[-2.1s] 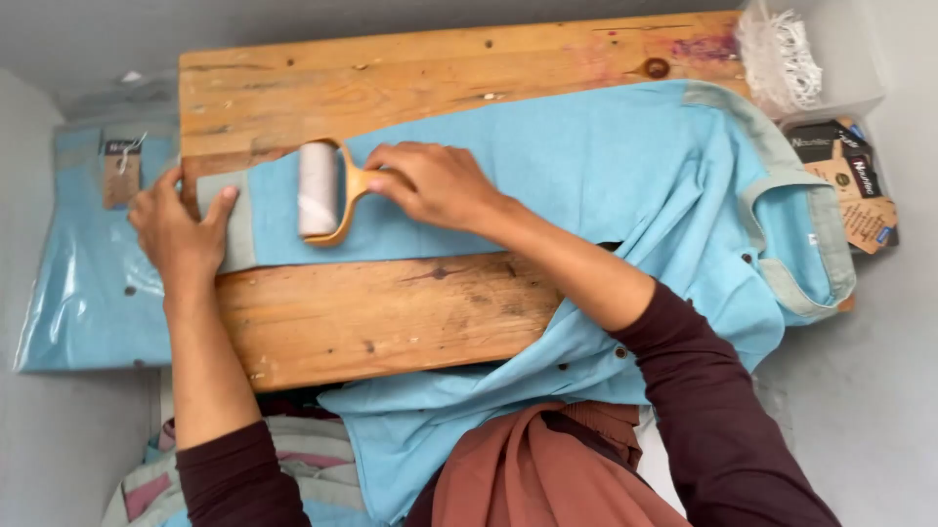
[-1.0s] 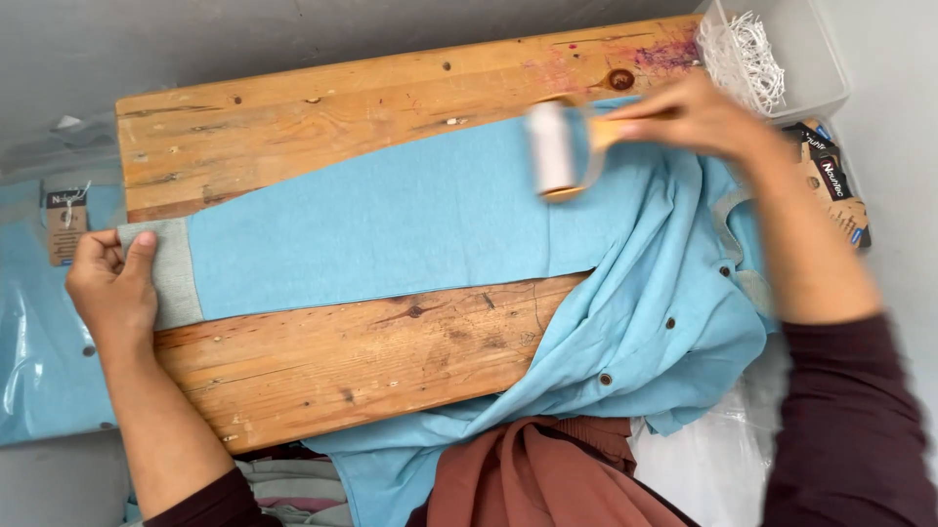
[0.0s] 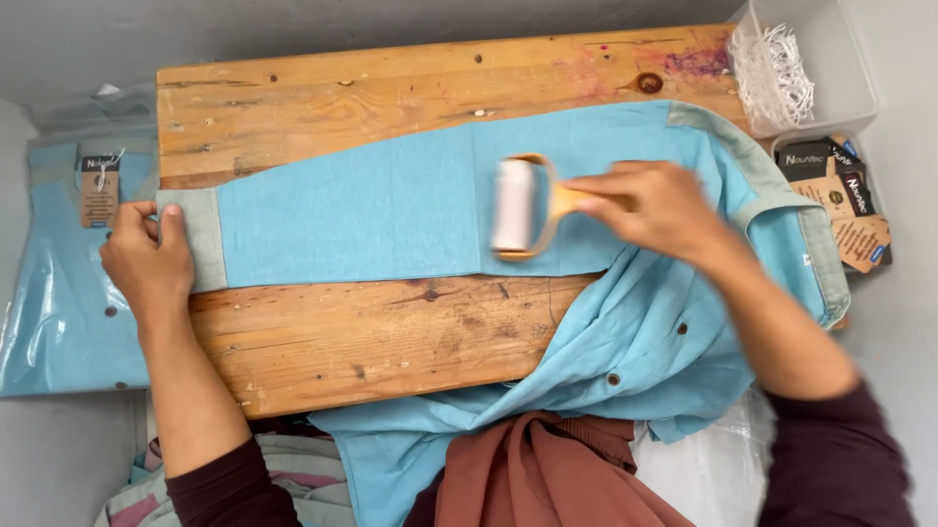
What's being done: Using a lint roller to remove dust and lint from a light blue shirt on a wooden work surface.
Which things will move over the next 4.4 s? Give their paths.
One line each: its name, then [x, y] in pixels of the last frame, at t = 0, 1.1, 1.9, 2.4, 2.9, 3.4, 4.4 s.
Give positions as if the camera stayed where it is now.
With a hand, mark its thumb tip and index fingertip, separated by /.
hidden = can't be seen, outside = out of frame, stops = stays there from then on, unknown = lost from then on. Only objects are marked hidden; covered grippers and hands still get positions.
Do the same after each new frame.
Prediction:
lint roller with yellow handle: [542, 205] [619, 210] [344, 199] [269, 187] [565, 140] [408, 208] [495, 223]
light blue shirt with grey collar: [633, 271] [635, 272] [627, 244] [623, 229] [620, 266] [652, 254] [614, 282]
left hand: [166, 210]/[161, 217] [147, 207]/[148, 213] [145, 209]/[151, 214] [145, 200]/[155, 219] [147, 210]/[147, 225] [148, 205]/[148, 223] [140, 212]/[144, 219]
right hand: [581, 205]/[565, 183] [664, 214]/[656, 193] [374, 190]/[358, 174] [305, 178]/[282, 161] [614, 135]/[594, 114] [445, 202]/[422, 191] [537, 225]/[511, 214]

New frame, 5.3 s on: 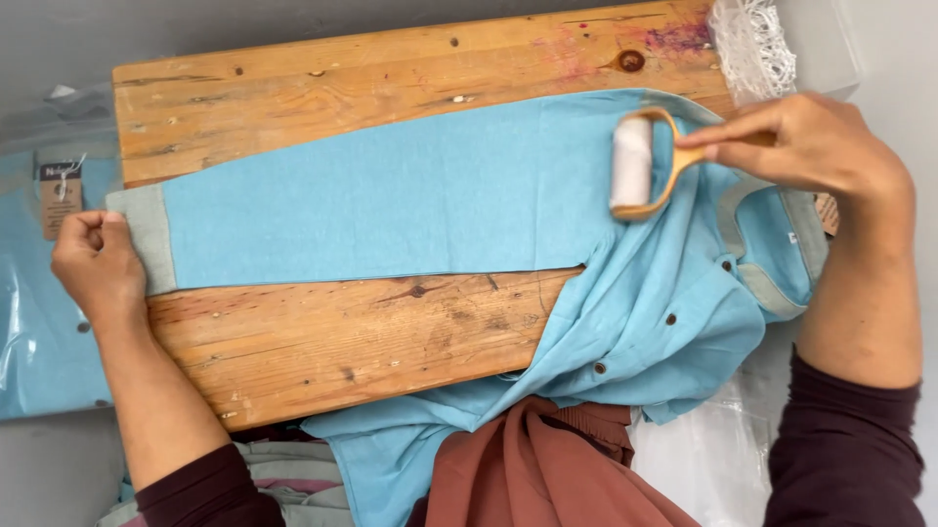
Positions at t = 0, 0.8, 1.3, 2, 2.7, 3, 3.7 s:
lint roller with yellow handle: [660, 160] [639, 147] [595, 130] [540, 228] [231, 226] [518, 211] [479, 158]
light blue shirt with grey collar: [611, 256] [600, 258] [590, 260] [598, 276] [611, 254] [606, 264] [603, 262]
right hand: [710, 151]/[685, 143] [697, 167]/[669, 135] [619, 177]/[617, 133] [598, 248]/[562, 230] [280, 228]/[244, 220] [572, 220]/[537, 204] [521, 158]/[499, 144]

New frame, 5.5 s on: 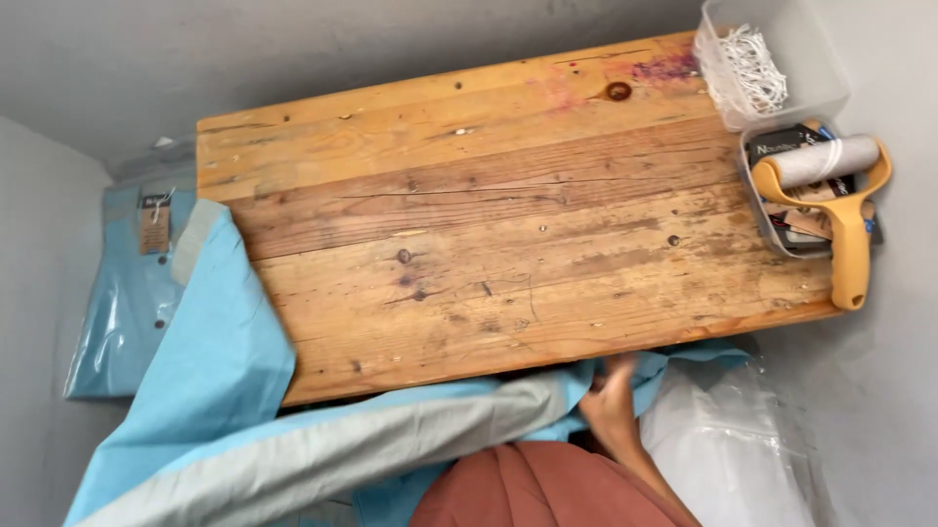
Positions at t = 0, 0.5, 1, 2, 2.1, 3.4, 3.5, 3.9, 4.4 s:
light blue shirt with grey collar: [278, 432] [357, 480] [468, 219] [478, 254] [472, 262] [480, 287] stops
right hand: [566, 380]/[591, 350] [708, 371]/[700, 361] [793, 48]/outside [625, 334]/[604, 306] [698, 354]/[671, 348] [472, 210]/[465, 168] [529, 170]/[531, 129] [607, 93]/[623, 60] [593, 110]/[623, 69]

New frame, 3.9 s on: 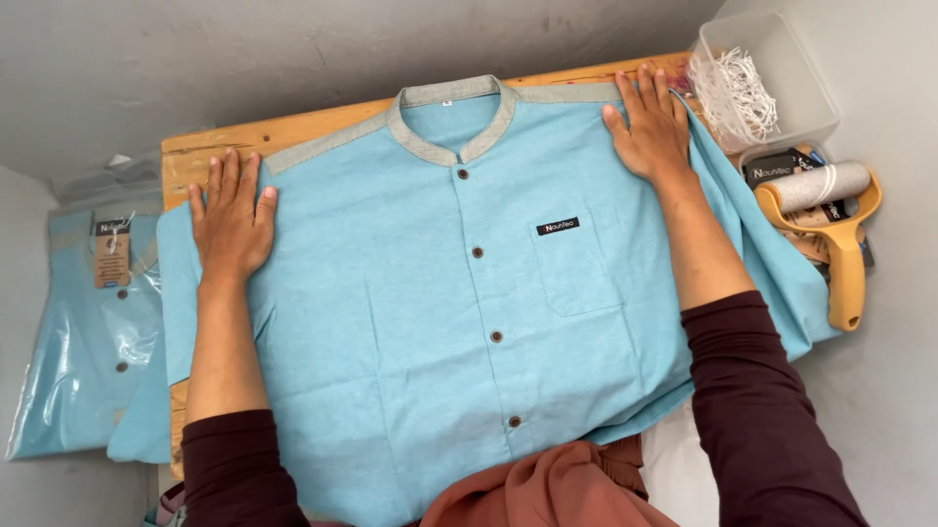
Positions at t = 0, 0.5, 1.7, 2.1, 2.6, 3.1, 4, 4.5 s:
lint roller with yellow handle: [831, 217] [831, 217] [363, 197] [369, 211] [353, 139] [454, 265] [411, 261] [338, 191]
left hand: [269, 188]/[253, 155] [255, 183]/[249, 165] [251, 189]/[246, 169] [243, 189]/[243, 167] [242, 190]/[239, 166] [243, 186]/[241, 165] [230, 208]/[238, 163] [221, 198]/[231, 161]
right hand: [606, 108]/[620, 74] [592, 125]/[619, 84] [410, 223]/[372, 199] [400, 241]/[378, 215] [375, 163]/[366, 145] [476, 297]/[458, 264] [437, 290]/[414, 262] [392, 231]/[345, 194]

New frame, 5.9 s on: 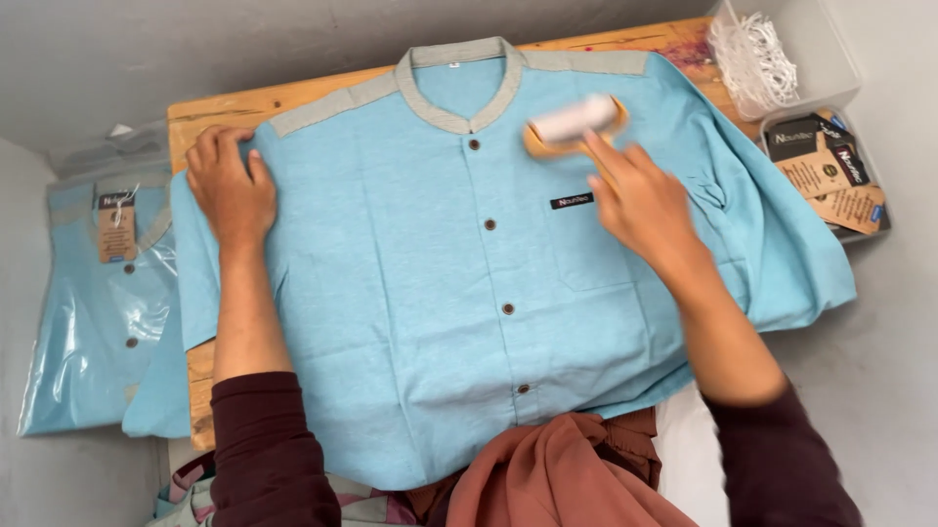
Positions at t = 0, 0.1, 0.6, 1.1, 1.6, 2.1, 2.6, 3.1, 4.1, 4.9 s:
lint roller with yellow handle: [582, 130] [558, 84] [675, 261] [623, 60] [637, 222] [577, 111] [579, 188] [609, 231] [707, 238] [453, 291]
light blue shirt with grey collar: [492, 271] [492, 271] [492, 271] [492, 271] [492, 271] [492, 271] [492, 271] [492, 271] [492, 271] [490, 246]
left hand: [252, 159]/[250, 140] [251, 160]/[251, 141] [250, 160]/[248, 141] [250, 161]/[249, 143] [251, 163]/[249, 143] [249, 159]/[248, 140] [249, 161]/[248, 141] [249, 159]/[248, 142] [252, 159]/[250, 135] [306, 449]/[261, 453]
right hand: [599, 184]/[589, 135] [571, 134]/[565, 87] [697, 310]/[683, 260] [620, 114]/[627, 66] [661, 264]/[647, 217] [589, 163]/[585, 114] [598, 239]/[590, 191] [649, 283]/[624, 237] [754, 253]/[727, 235] [484, 292]/[469, 288]

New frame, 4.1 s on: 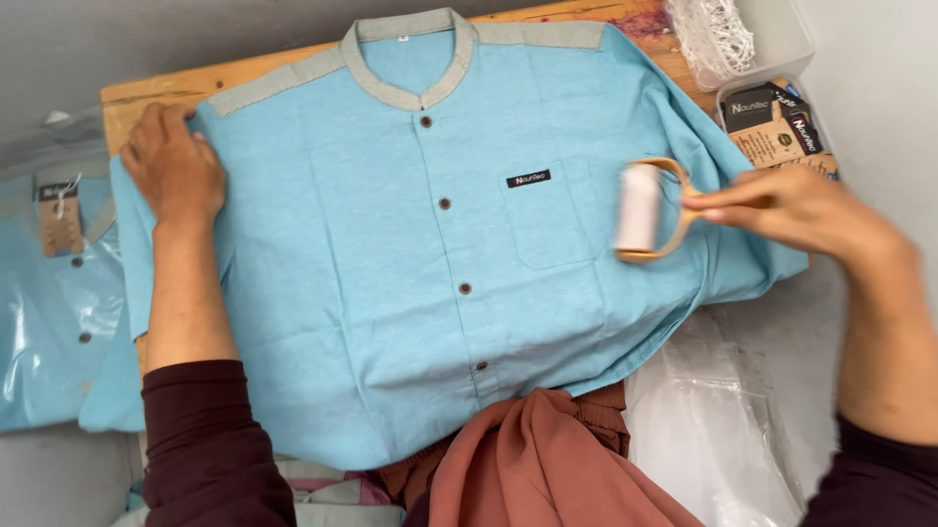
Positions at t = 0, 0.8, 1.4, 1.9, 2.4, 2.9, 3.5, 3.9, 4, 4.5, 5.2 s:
lint roller with yellow handle: [664, 208] [403, 270] [441, 265] [220, 298] [385, 265] [399, 268] [322, 191] [281, 115] [230, 99] [408, 224] [431, 299]
light blue shirt with grey collar: [447, 249] [449, 226] [413, 257] [418, 251] [420, 283] [378, 263] stops
left hand: [195, 140]/[191, 115] [269, 435]/[221, 442] [245, 400]/[192, 397] [208, 389]/[170, 378] [204, 392]/[182, 381] [165, 352]/[155, 331] [185, 156]/[188, 124] stops
right hand: [709, 221]/[684, 204] [434, 269]/[420, 266] [472, 266]/[456, 272] [258, 300]/[246, 300] [418, 270]/[393, 261] [425, 264]/[400, 257] [365, 187]/[340, 187] [312, 117]/[290, 107] [267, 105]/[246, 95] [450, 237]/[419, 224] [467, 311]/[429, 299]

